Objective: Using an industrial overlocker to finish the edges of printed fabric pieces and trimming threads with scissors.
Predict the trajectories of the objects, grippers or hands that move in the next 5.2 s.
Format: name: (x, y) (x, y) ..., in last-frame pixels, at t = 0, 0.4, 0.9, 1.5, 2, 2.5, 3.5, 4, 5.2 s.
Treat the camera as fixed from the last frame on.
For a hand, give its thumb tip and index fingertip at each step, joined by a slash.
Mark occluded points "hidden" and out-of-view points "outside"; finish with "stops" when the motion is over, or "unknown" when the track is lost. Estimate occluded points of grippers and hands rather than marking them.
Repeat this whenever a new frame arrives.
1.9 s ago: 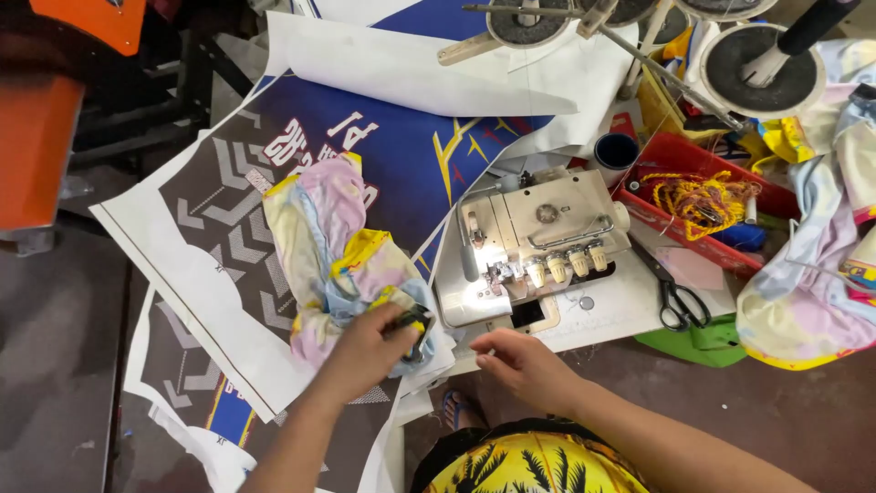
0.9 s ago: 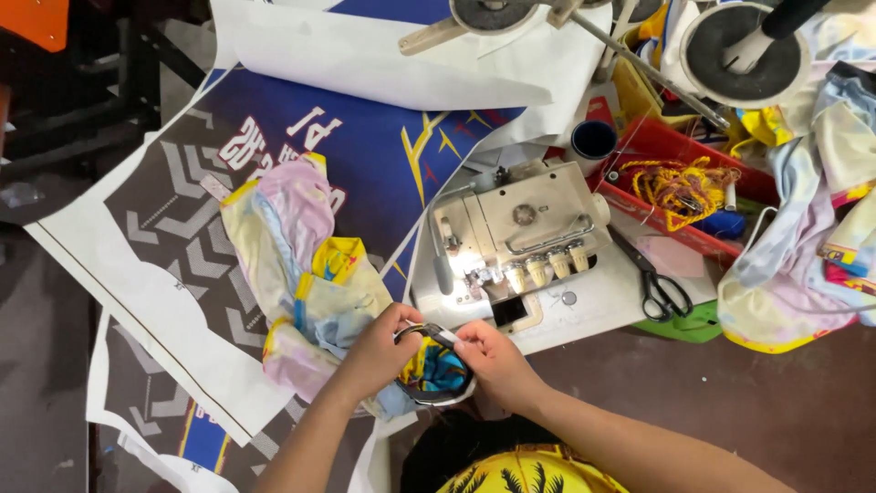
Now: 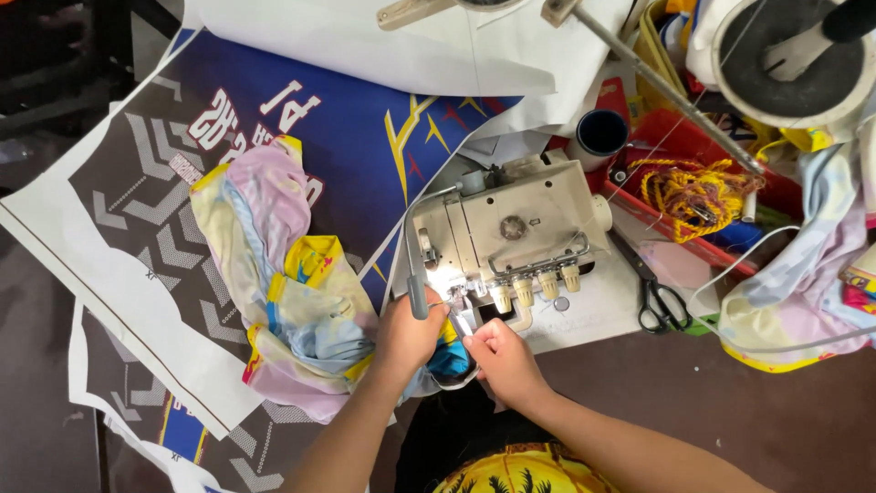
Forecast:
pastel printed garment with yellow trim: (304, 290) (302, 288) (304, 289) (302, 301) (293, 307) (295, 301) (297, 296) (299, 294) (291, 307)
left hand: (443, 304)/(440, 305) (442, 301)/(439, 303) (441, 294)/(434, 303) (468, 371)/(467, 385) (429, 370)/(423, 363) (444, 361)/(435, 363) (454, 354)/(458, 337) (464, 356)/(464, 332) (412, 377)/(410, 379)
right hand: (468, 339)/(472, 347) (473, 335)/(476, 343) (470, 331)/(475, 340) (469, 349)/(475, 357) (462, 353)/(461, 331) (435, 357)/(435, 367) (471, 367)/(478, 379) (476, 366)/(481, 376) (460, 343)/(463, 360)

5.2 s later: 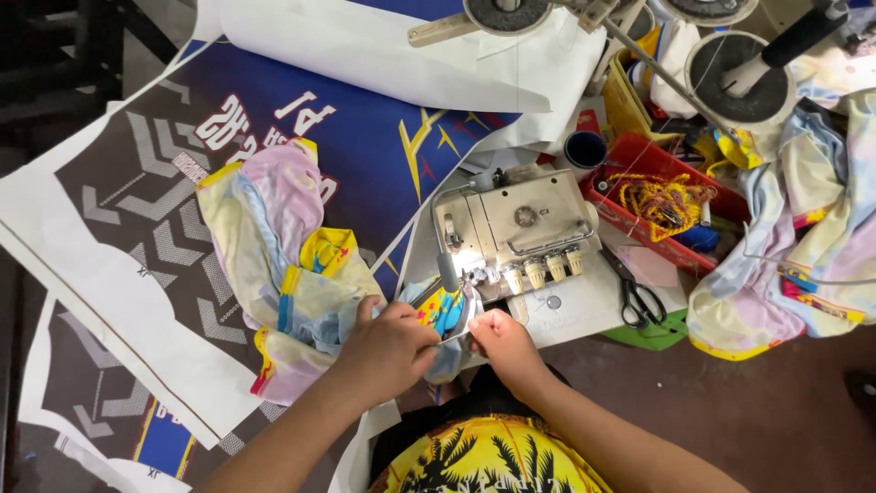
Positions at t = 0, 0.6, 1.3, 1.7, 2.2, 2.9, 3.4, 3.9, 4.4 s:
left hand: (432, 353)/(429, 356) (455, 323)/(453, 337) (492, 388)/(487, 386) (486, 345)/(476, 329) (485, 344)/(479, 322) (482, 361)/(452, 355) (440, 310)/(434, 316) (484, 372)/(481, 380) (477, 349)/(475, 322)
right hand: (473, 325)/(477, 339) (445, 363)/(438, 338) (477, 338)/(481, 352) (492, 352)/(489, 351) (486, 350)/(487, 348) (483, 328)/(483, 333) (450, 348)/(442, 346) (478, 333)/(474, 343) (474, 344)/(487, 349)

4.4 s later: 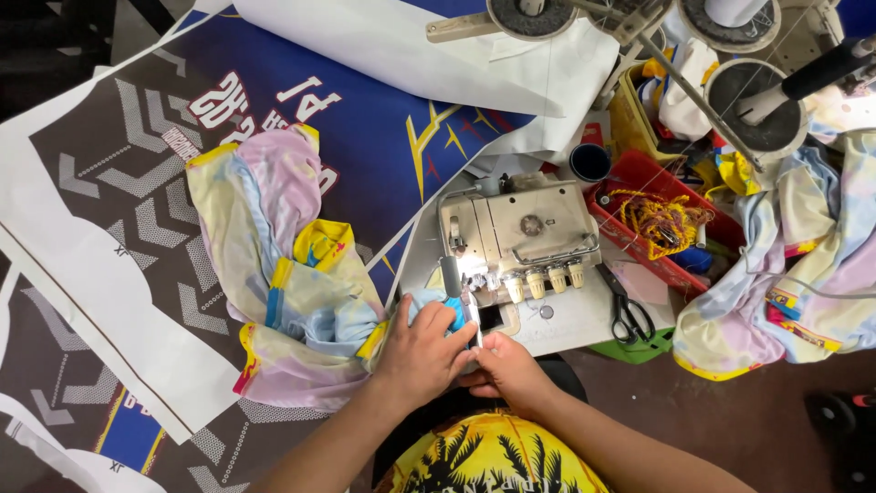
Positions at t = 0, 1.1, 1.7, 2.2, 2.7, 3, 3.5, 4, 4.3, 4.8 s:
left hand: (473, 354)/(472, 326) (431, 314)/(412, 332) (467, 374)/(468, 383) (456, 343)/(426, 326) (452, 335)/(462, 324) (458, 321)/(460, 312) (441, 338)/(431, 326) (421, 324)/(408, 326) (431, 326)/(435, 319) (429, 315)/(432, 314)
right hand: (468, 349)/(481, 354) (443, 352)/(431, 336) (485, 329)/(474, 341) (474, 343)/(475, 349) (473, 340)/(477, 348) (472, 323)/(473, 335) (473, 318)/(474, 337) (438, 371)/(440, 359) (430, 372)/(435, 356) (454, 349)/(446, 322)

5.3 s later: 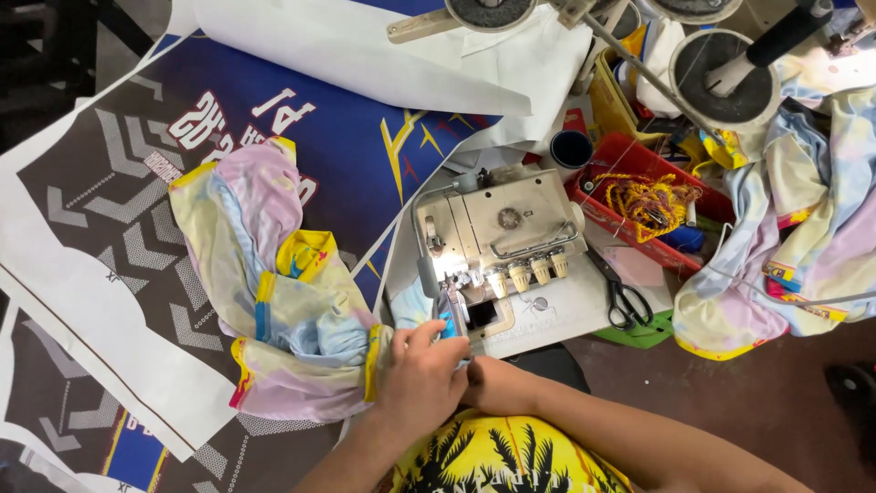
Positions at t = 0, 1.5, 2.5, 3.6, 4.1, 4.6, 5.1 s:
left hand: (458, 367)/(468, 357) (461, 346)/(447, 341) (438, 328)/(436, 332) (452, 343)/(460, 340) (445, 337)/(456, 322) (440, 352)/(454, 314) (446, 322)/(447, 317)
right hand: (462, 349)/(448, 348) (483, 326)/(479, 341) (463, 326)/(469, 313) (473, 328)/(454, 319) (464, 339)/(458, 335) stops

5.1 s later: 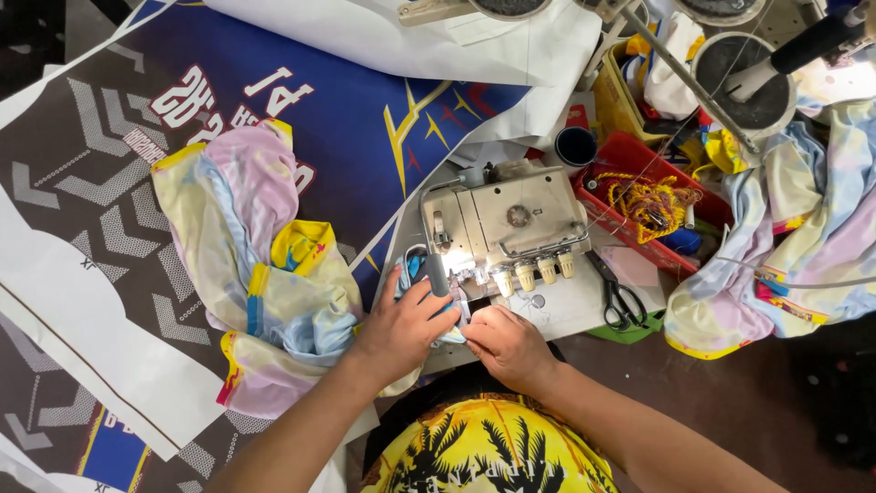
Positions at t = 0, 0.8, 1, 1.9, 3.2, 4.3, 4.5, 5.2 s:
left hand: (450, 321)/(450, 315) (432, 333)/(447, 310) (431, 328)/(445, 309) (430, 326)/(427, 318) (443, 341)/(450, 339) (437, 339)/(452, 331) (435, 341)/(450, 331) (434, 337)/(453, 325)
right hand: (465, 337)/(463, 336) (465, 328)/(460, 323) (465, 325)/(460, 320) (461, 317)/(455, 307) (478, 362)/(472, 368) (472, 363)/(464, 368) stops

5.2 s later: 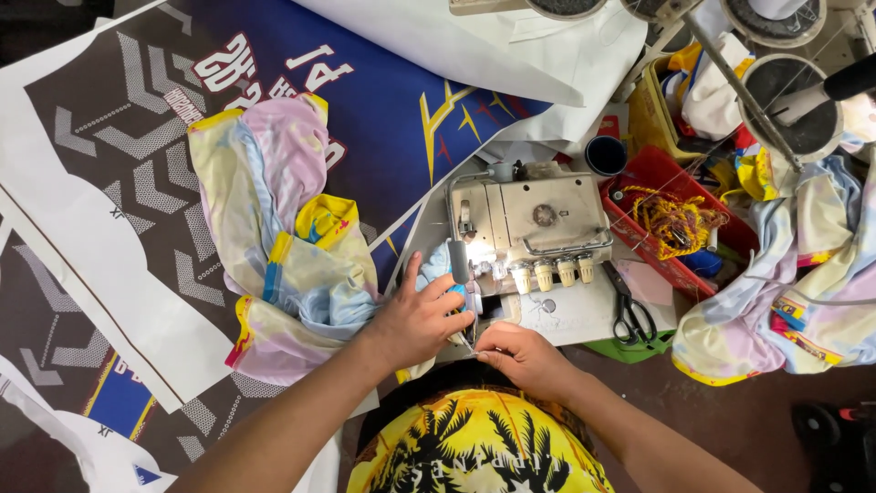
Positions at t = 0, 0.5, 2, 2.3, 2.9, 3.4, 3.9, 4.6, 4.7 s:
left hand: (444, 325)/(464, 315) (442, 325)/(464, 312) (466, 320)/(462, 321) (470, 310)/(461, 301) (453, 308)/(456, 298) (471, 301)/(465, 300) (479, 317)/(472, 314) (469, 307)/(467, 302) (471, 305)/(468, 300)
right hand: (481, 351)/(472, 354) (482, 347)/(473, 351) (485, 330)/(477, 335) (491, 312)/(485, 319) (492, 309)/(489, 324) (493, 306)/(487, 320) (493, 329)/(486, 337) (493, 318)/(486, 323) (490, 312)/(483, 316)

